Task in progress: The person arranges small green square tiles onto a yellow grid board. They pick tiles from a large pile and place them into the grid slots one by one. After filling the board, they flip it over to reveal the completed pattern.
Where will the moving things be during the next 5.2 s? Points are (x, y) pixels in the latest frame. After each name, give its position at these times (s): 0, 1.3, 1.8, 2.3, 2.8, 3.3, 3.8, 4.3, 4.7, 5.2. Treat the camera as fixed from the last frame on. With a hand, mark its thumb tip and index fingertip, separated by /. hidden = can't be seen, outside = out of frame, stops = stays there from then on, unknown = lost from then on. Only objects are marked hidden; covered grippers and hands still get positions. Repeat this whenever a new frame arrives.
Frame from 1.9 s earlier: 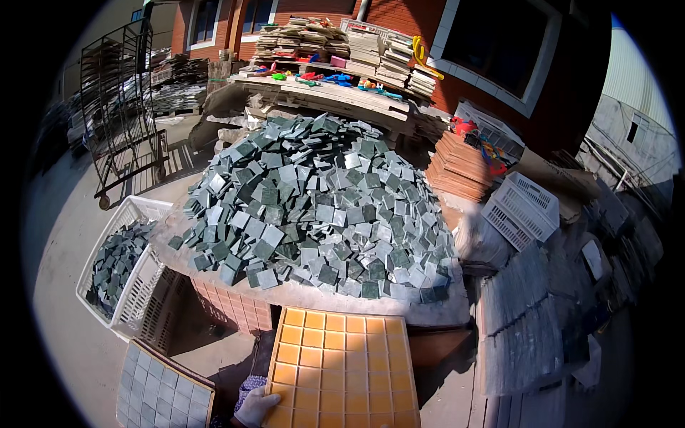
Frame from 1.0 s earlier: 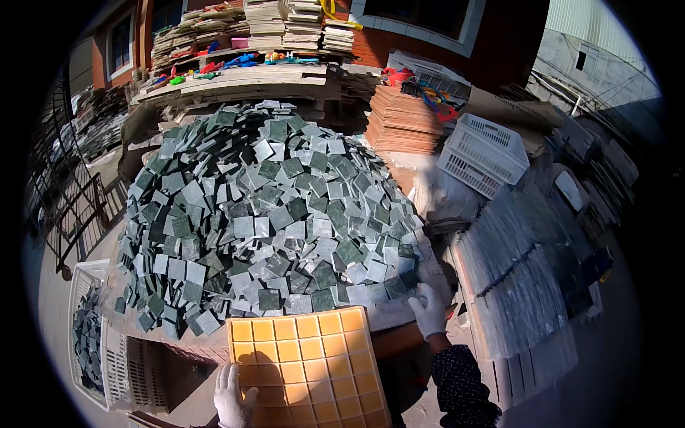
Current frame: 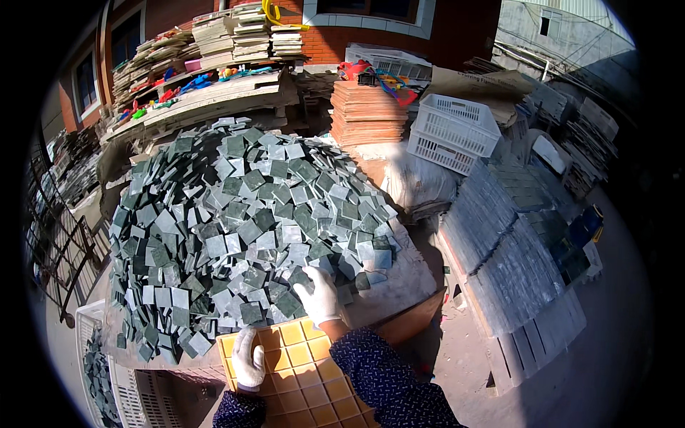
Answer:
left hand: (262, 347)/(253, 333) (287, 381)/(287, 370) (199, 379)/(204, 378) (208, 337)/(194, 314) (267, 295)/(249, 278) (216, 317)/(196, 297) (204, 297)/(189, 288) (209, 288)/(184, 275) (240, 319)/(226, 299) (251, 317)/(238, 299)
right hand: (297, 284)/(305, 268) (377, 292)/(382, 280) (332, 342)/(330, 331) (332, 275)/(340, 258) (302, 280)/(308, 264) (278, 316)/(274, 292) (241, 249)/(238, 216) (219, 259)/(213, 222) (250, 308)/(251, 289) (257, 288)/(249, 269)

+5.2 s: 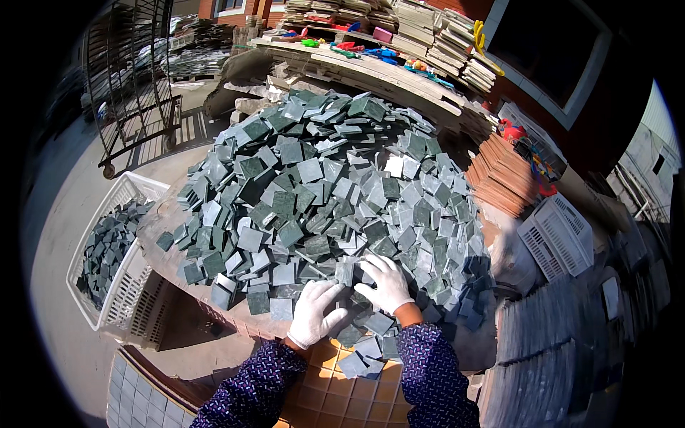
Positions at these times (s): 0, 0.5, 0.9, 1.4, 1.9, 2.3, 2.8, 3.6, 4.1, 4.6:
left hand: (347, 312)/(340, 286) (345, 309)/(342, 289) (358, 333)/(353, 316) (335, 420)/(349, 419) outside/(346, 404) (327, 412)/(331, 384) outside/(336, 403) (323, 426)/(324, 409) outside/(377, 409) (343, 342)/(334, 316)
right hand: (359, 286)/(361, 264) (386, 289)/(393, 271) (373, 320)/(378, 294) outside/(367, 399) outside/(337, 413) (328, 427)/(328, 401) (350, 410)/(360, 389) outside/(404, 408) outside/(399, 412) (379, 424)/(391, 407)

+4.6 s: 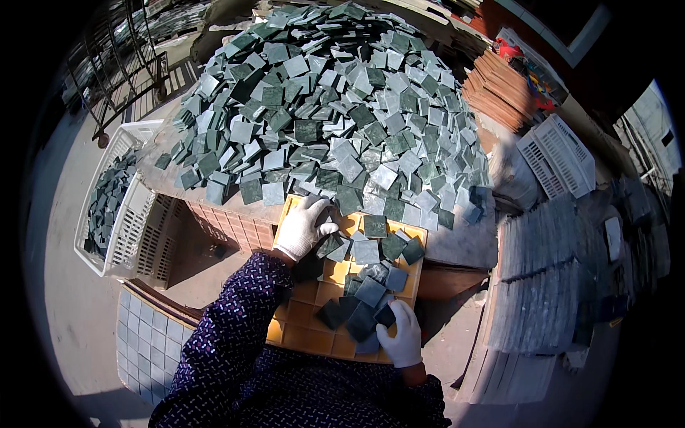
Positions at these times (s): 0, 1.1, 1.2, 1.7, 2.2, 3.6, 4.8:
dark green square tile: (385, 316) (385, 314) (384, 313) (385, 313) hidden (390, 347) (386, 350)
left hand: (338, 228)/(328, 202) (327, 198)/(328, 185) (340, 204)/(342, 190) (340, 160)/(327, 127) (240, 101)/(231, 95) (282, 326)/(287, 308) (295, 329)/(301, 318)
right hand: (380, 325)/(391, 303) (377, 322)/(391, 301) (376, 321)/(390, 301) (380, 319)/(395, 300) (381, 321)/(398, 302) (387, 361)/(391, 339) (380, 365)/(385, 345)

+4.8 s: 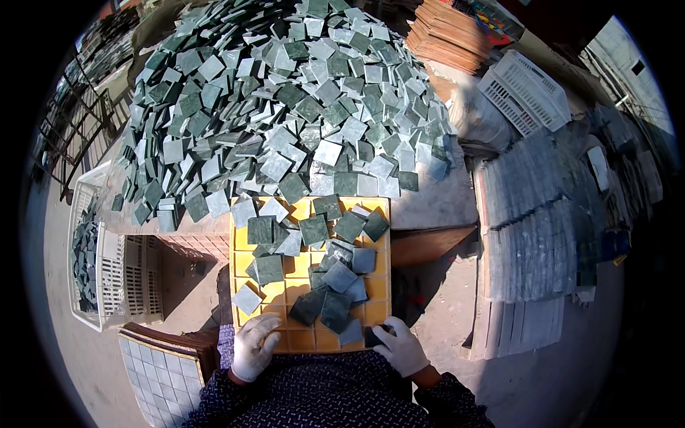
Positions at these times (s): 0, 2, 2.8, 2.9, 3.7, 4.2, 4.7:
dark green square tile: (335, 311) (335, 311) (337, 310) (338, 307) (363, 294) (288, 350) (276, 346)
mottled green square tile: (269, 269) (269, 269) (269, 269) (269, 269) (288, 287) stops
left hand: (276, 335)/(278, 323) (234, 323)/(238, 315) (262, 352)/(260, 321) (263, 349)/(259, 321) (296, 300)/(281, 268) (258, 336)/(254, 322) (291, 355)/(286, 323)
right hand: (374, 350)/(374, 328) (282, 352)/(274, 326) (338, 313)/(347, 287) (342, 316)/(354, 289) (360, 305)/(379, 281) (298, 360)/(296, 334) (343, 330)/(359, 301)

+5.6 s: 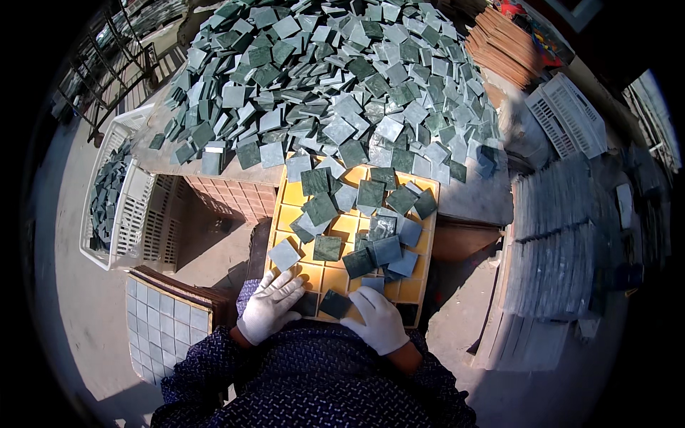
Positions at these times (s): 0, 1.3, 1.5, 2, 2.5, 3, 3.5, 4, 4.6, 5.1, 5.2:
grey-green square tile: (372, 285) (372, 287) (372, 289) (369, 290) (390, 275) (377, 301) (372, 307) (357, 311) stops
blue-green square tile: (386, 250) (386, 250) (386, 250) (386, 250) (386, 250) (386, 250) (386, 250) (387, 248) (382, 267) (381, 310) (378, 313)
dark green square tile: (359, 263) (359, 263) (359, 263) (359, 263) (359, 263) (359, 263) (359, 263) (359, 263) (354, 270) (352, 275) (349, 277)
left hand: (296, 318)/(304, 289) (326, 348)/(345, 340) (329, 349)/(345, 341) (344, 325)/(353, 304) (353, 328)/(368, 307) (365, 319)/(369, 289) (361, 312)/(371, 294) (325, 209)/(318, 171) (353, 291)/(354, 261) (353, 291)/(357, 254) (348, 292)/(353, 256)
right hand: (341, 321)/(347, 298) (365, 309)/(363, 301) (365, 312)/(361, 304) (376, 294)/(371, 280) (402, 279)/(402, 268) (395, 301)/(388, 291) (384, 307)/(382, 293) (383, 260)/(402, 234) (384, 280)/(390, 261) (386, 311)/(386, 297) (385, 315)/(384, 301)

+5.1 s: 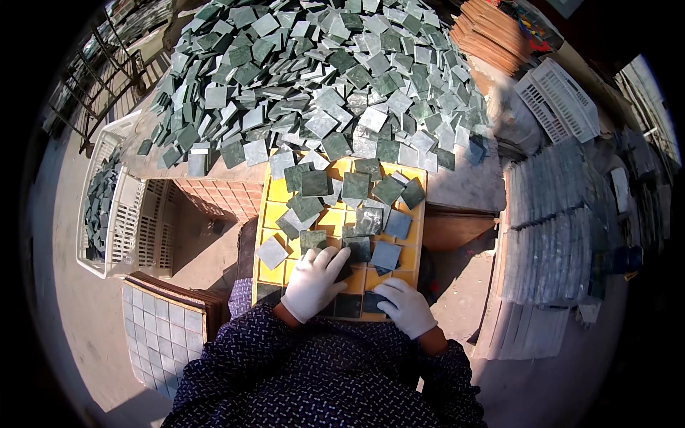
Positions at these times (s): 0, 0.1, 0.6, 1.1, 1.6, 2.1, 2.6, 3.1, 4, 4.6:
blue-grey square tile: (385, 256) (385, 256) (385, 255) (416, 263) (404, 283) (398, 284) hidden hidden (401, 284) (401, 284)
dark green square tile: (356, 249) (356, 249) (356, 249) (385, 258) (379, 282) stops
dark green square tile: (341, 270) (338, 271) (333, 262) (325, 261) (325, 261) (328, 262) (331, 263) (320, 271) (327, 279) hidden
green square tile: hidden hidden hidden hidden (350, 240) (354, 250) (356, 251) (359, 256) hidden hidden
mottled green square tile: (312, 241) (312, 241) (312, 241) (312, 241) (312, 241) (312, 241) (312, 241) (312, 241) (312, 241) (292, 269)
left hand: (343, 286)/(345, 248) (338, 287)/(341, 250) (334, 280)/(337, 249) (380, 277)/(378, 249) (365, 296)/(379, 272) (344, 274)/(348, 251) (327, 281)/(327, 250) (318, 286)/(317, 258) (324, 294)/(331, 271) (273, 270)/(263, 239)
right hand: (378, 304)/(377, 290) (377, 308)/(376, 294) (386, 267)/(392, 239) (426, 257)/(421, 249) (409, 282)/(408, 269) (389, 288)/(393, 274) (378, 290)/(387, 261) (360, 272)/(361, 241) (336, 265)/(335, 240) (308, 280)/(310, 251)

